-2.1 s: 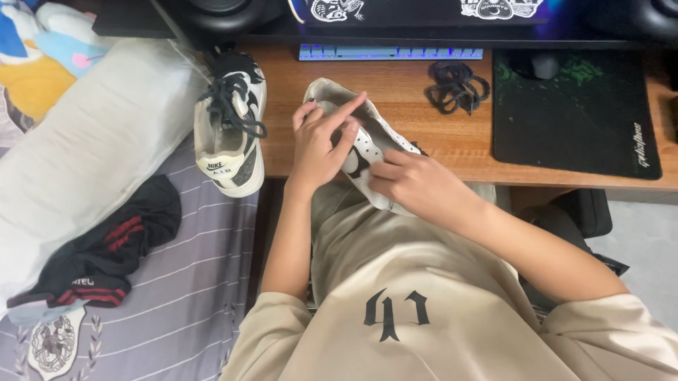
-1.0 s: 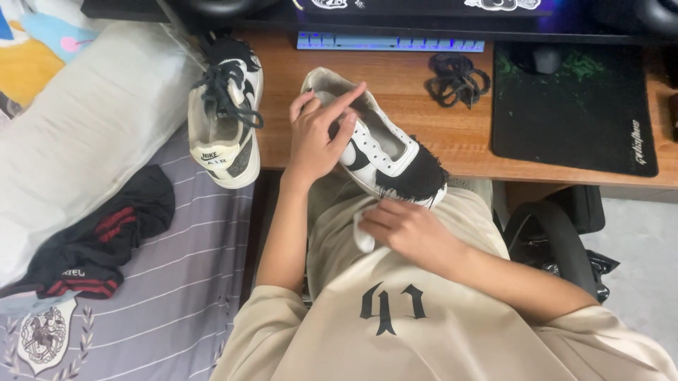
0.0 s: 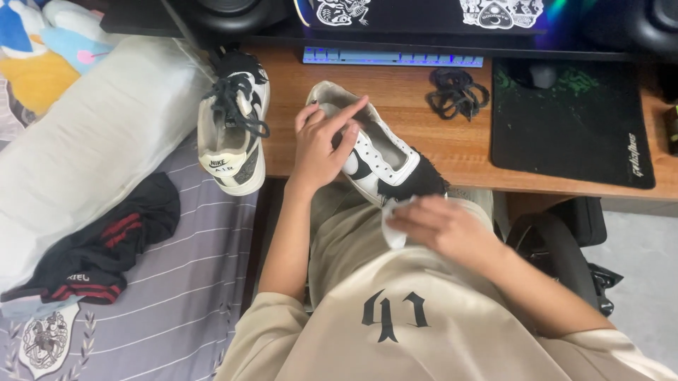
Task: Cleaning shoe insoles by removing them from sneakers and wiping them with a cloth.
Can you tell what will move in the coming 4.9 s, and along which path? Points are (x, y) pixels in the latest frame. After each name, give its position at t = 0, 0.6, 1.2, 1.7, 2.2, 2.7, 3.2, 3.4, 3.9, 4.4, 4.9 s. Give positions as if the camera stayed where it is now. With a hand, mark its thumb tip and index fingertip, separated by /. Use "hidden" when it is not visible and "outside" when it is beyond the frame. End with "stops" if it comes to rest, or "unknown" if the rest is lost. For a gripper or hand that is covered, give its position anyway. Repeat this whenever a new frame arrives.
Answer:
unlaced black and white sneaker: (375, 152) (375, 153) (375, 153) (374, 153) (374, 152) (360, 149) (361, 150) (368, 151) (373, 153) (366, 150) (371, 148)
white cloth: (394, 224) (443, 182) (420, 149) (384, 119) (405, 152) (359, 175) (376, 190) (404, 179) (409, 145) (390, 157) (408, 155)
left hand: (358, 128)/(367, 101) (356, 130)/(364, 102) (355, 130)/(364, 103) (355, 128)/(364, 108) (356, 128)/(363, 109) (342, 122)/(362, 98) (351, 126)/(359, 106) (359, 127)/(348, 116) (369, 137)/(366, 109) (388, 114)/(374, 92) (392, 125)/(396, 101)
right hand: (403, 226)/(389, 223) (447, 182)/(440, 178) (425, 150)/(418, 141) (390, 120)/(386, 109) (410, 149)/(397, 142) (371, 164)/(366, 166) (386, 176)/(380, 182) (418, 170)/(406, 173) (413, 142)/(406, 132) (401, 162)/(392, 158) (415, 160)/(411, 151)

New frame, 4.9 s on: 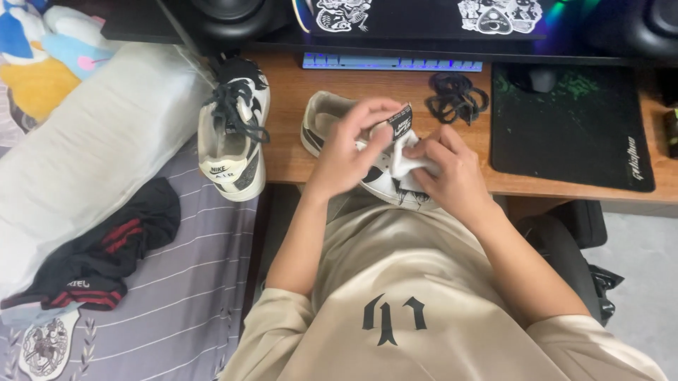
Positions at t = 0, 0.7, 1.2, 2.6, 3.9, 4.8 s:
unlaced black and white sneaker: (373, 152) (371, 152) (373, 152) (375, 155) (388, 163) (388, 161)
white cloth: (409, 159) (418, 142) (429, 112) (457, 136) (379, 102) (364, 119)
left hand: (393, 129)/(397, 105) (390, 172)/(403, 122) (390, 173)/(414, 131) (369, 171)/(363, 153) (416, 227)/(383, 216) (424, 230)/(410, 207)
right hand: (416, 163)/(412, 154) (425, 144)/(422, 141) (425, 111)/(425, 106) (470, 134)/(481, 131) (380, 87)/(400, 86) (385, 100)/(375, 100)

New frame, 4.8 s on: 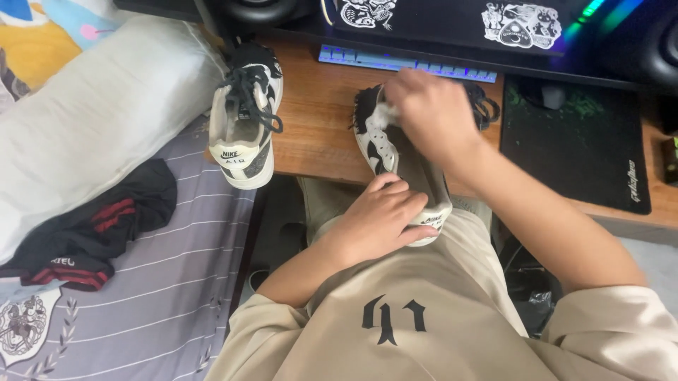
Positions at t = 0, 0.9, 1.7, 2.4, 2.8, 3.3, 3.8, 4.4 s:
unlaced black and white sneaker: (403, 161) (396, 158) (389, 150) (393, 155) (393, 154) (396, 152) (396, 156) (394, 143)
white cloth: (381, 116) (384, 124) (385, 114) (387, 105) (450, 41) (381, 85) (428, 58) (441, 203)
left hand: (434, 233)/(420, 208) (435, 229)/(405, 218) (431, 229)/(417, 198) (427, 221)/(422, 213) (429, 216)/(422, 206) (433, 215)/(426, 203) (435, 216)/(428, 204) (395, 179)/(421, 159)
right hand: (404, 100)/(395, 98) (399, 106)/(401, 116) (400, 141)/(396, 146) (410, 113)/(394, 90) (466, 50)/(462, 30) (376, 132)/(367, 103) (414, 58)/(406, 43) (418, 209)/(428, 171)

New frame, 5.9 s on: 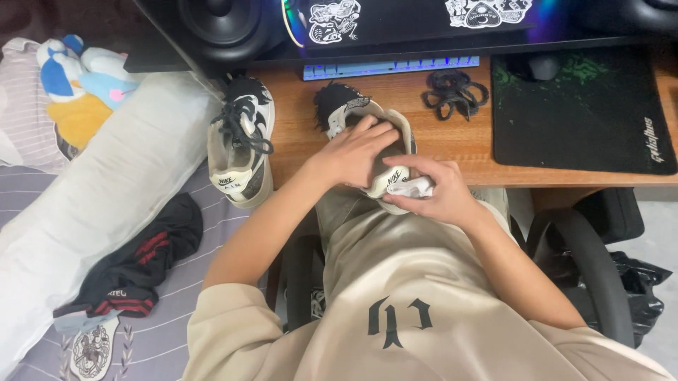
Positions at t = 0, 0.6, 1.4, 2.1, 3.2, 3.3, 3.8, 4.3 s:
unlaced black and white sneaker: (371, 143) (372, 143) (364, 143) (321, 124) (312, 143) stops
white cloth: (411, 188) (412, 188) (414, 178) (379, 166) (466, 217) (419, 233) (455, 198) (396, 182)
off-white insole: hidden hidden (372, 147) (350, 166) (454, 157) (397, 178) (392, 217) (392, 224)
left hand: (366, 177)/(402, 139) (366, 173)/(392, 150) (373, 133)/(374, 130) (358, 184)/(369, 171) (385, 201)/(385, 138) (404, 215)/(382, 139) (362, 188)/(363, 135) (349, 184)/(363, 145)
right hand: (387, 201)/(386, 162) (390, 202)/(389, 160) (386, 195)/(402, 146) (353, 190)/(353, 142) (441, 216)/(455, 206) (400, 229)/(412, 223) (442, 214)/(467, 183) (389, 200)/(381, 186)

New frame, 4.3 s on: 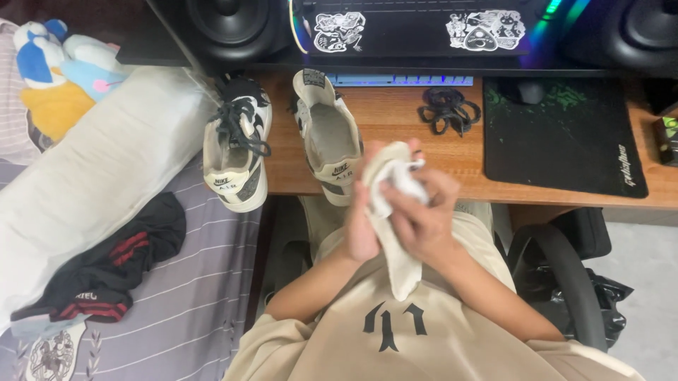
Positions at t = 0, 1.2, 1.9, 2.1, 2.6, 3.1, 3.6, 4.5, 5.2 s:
white cloth: (398, 184) (378, 214) (402, 202) (367, 217) (404, 180) (365, 201) (374, 206) (400, 189) (365, 211)
off-white insole: (395, 224) (394, 225) (398, 240) (375, 213) (397, 233) (356, 203) (393, 232) (389, 233) (367, 194)
left hand: (355, 183)/(370, 146) (380, 228)/(386, 171) (373, 218)/(409, 174) (324, 209)/(359, 169) (366, 208)/(391, 165) (303, 194)/(325, 152) (358, 211)/(392, 169) (382, 197)/(421, 160) (336, 170)/(357, 139)
right hand: (390, 203)/(385, 187) (398, 218)/(403, 194) (403, 210)/(403, 212) (379, 221)/(364, 223) (414, 192)/(418, 179) (384, 210)/(369, 196) (383, 206)/(377, 207) (410, 193)/(401, 192) (375, 215)/(371, 214)

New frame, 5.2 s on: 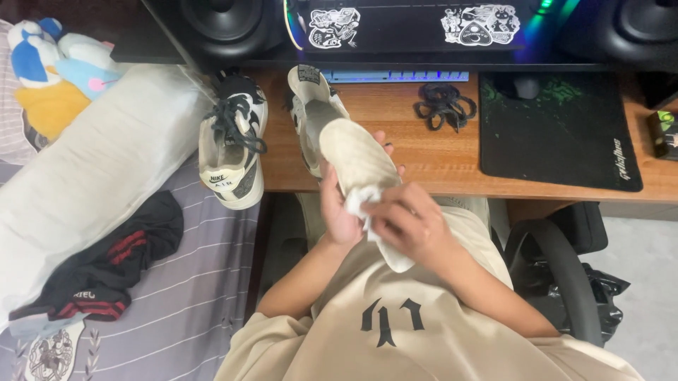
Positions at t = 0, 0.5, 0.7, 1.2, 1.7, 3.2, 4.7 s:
white cloth: (363, 205) (415, 175) (377, 192) (380, 174) (366, 200) (410, 163) (367, 197)
off-white insole: (366, 188) (398, 217) (387, 200) (362, 188) (385, 187) (387, 178) (358, 124)
left hand: (334, 165)/(355, 134) (399, 220)/(410, 155) (384, 214)/(387, 162) (332, 177)/(345, 140) (345, 179)/(394, 150) (369, 176)/(401, 133) (339, 176)/(393, 152)
right hand: (373, 210)/(369, 209) (406, 201)/(421, 179) (381, 204)/(382, 196) (397, 178)/(387, 174) (374, 203)/(371, 206) (418, 166)/(412, 166) (375, 197)/(370, 203)

